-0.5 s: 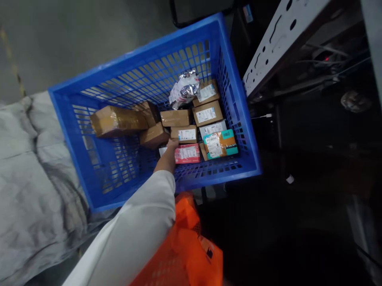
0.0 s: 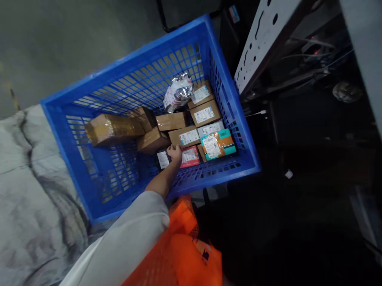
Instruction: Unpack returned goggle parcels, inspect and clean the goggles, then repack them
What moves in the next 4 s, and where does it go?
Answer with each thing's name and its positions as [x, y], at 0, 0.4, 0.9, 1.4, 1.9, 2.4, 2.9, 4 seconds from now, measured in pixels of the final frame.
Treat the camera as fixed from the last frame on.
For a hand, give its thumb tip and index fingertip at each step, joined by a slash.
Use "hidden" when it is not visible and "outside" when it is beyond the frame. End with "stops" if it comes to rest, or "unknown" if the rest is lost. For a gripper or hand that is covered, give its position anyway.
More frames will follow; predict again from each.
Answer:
left hand: [183, 144]/[178, 142] [209, 135]/[207, 126] unknown

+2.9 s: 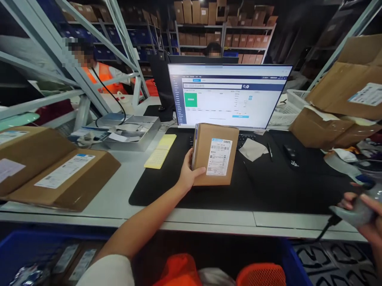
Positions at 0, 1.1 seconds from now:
gray barcode scanner: [360, 207] [314, 179]
left hand: [205, 167]/[193, 148] [198, 161]/[204, 158]
right hand: [355, 189]/[347, 191] [314, 173]/[323, 181]

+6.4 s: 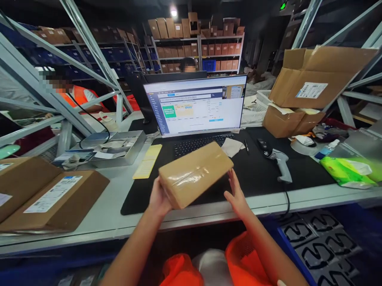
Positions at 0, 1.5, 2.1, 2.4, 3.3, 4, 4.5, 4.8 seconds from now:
brown cardboard parcel with shipping label: [196, 174] [186, 179] [186, 180] [182, 189] [189, 176] [189, 173] [190, 175] [198, 174]
slim black utility knife: hidden [219, 198] [242, 152] [208, 159] [224, 194] [223, 177] [231, 159] [221, 157]
left hand: [163, 174]/[177, 170] [205, 200]/[201, 171] [206, 198]/[202, 172] [183, 204]/[186, 191] [160, 155]/[161, 153] [211, 188]/[206, 174] [191, 190]/[185, 172] [178, 187]/[171, 172]
right hand: [224, 191]/[233, 170] [226, 199]/[219, 189] [240, 153]/[240, 153] [208, 160]/[207, 166] [228, 201]/[222, 198] [229, 177]/[224, 172] [233, 163]/[230, 164] [223, 164]/[218, 168]

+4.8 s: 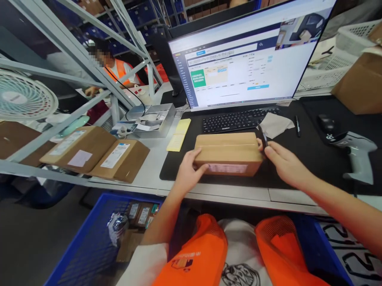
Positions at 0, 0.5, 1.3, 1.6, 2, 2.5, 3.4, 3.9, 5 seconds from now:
slim black utility knife: [263, 137] [225, 150] [295, 142] hidden hidden hidden hidden hidden hidden
left hand: [206, 164]/[200, 148] [214, 167]/[217, 160] [218, 150]/[223, 143] [222, 146]/[238, 133] [224, 140]/[239, 134] [234, 144]/[249, 127] [238, 142]/[255, 134] [235, 120]/[234, 123] [195, 164]/[195, 159]
right hand: [265, 148]/[255, 150] [230, 158]/[223, 150] [298, 148]/[297, 145] [248, 148]/[254, 133] [248, 150]/[250, 138] [249, 150]/[253, 137] [251, 149]/[257, 134] [252, 153]/[258, 145] [276, 146]/[279, 145]

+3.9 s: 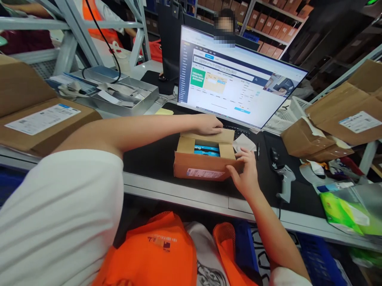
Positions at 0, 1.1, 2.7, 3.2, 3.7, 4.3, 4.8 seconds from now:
brown cardboard parcel with shipping label: [204, 156] [211, 157] [216, 156] [304, 150] [277, 132] [59, 116] [81, 123]
blue goggle product box: [207, 150] [207, 150] hidden hidden [201, 163] [201, 161] [200, 158]
left hand: [221, 131]/[218, 133] [177, 163]/[175, 156] unknown
right hand: [229, 164]/[236, 159] [249, 163]/[250, 163] [233, 172]/[247, 135] [341, 169]/[329, 144] [276, 166]/[268, 146] [216, 184]/[227, 156] [214, 181]/[228, 149]

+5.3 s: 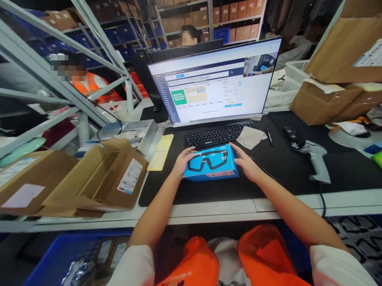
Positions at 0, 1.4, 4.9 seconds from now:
blue goggle product box: [210, 162] [215, 172] [203, 162]
left hand: [196, 154]/[196, 149] [218, 190]/[220, 158] [209, 177]/[201, 149]
right hand: [234, 160]/[228, 143] [235, 175]/[226, 156] [242, 152]/[242, 143]

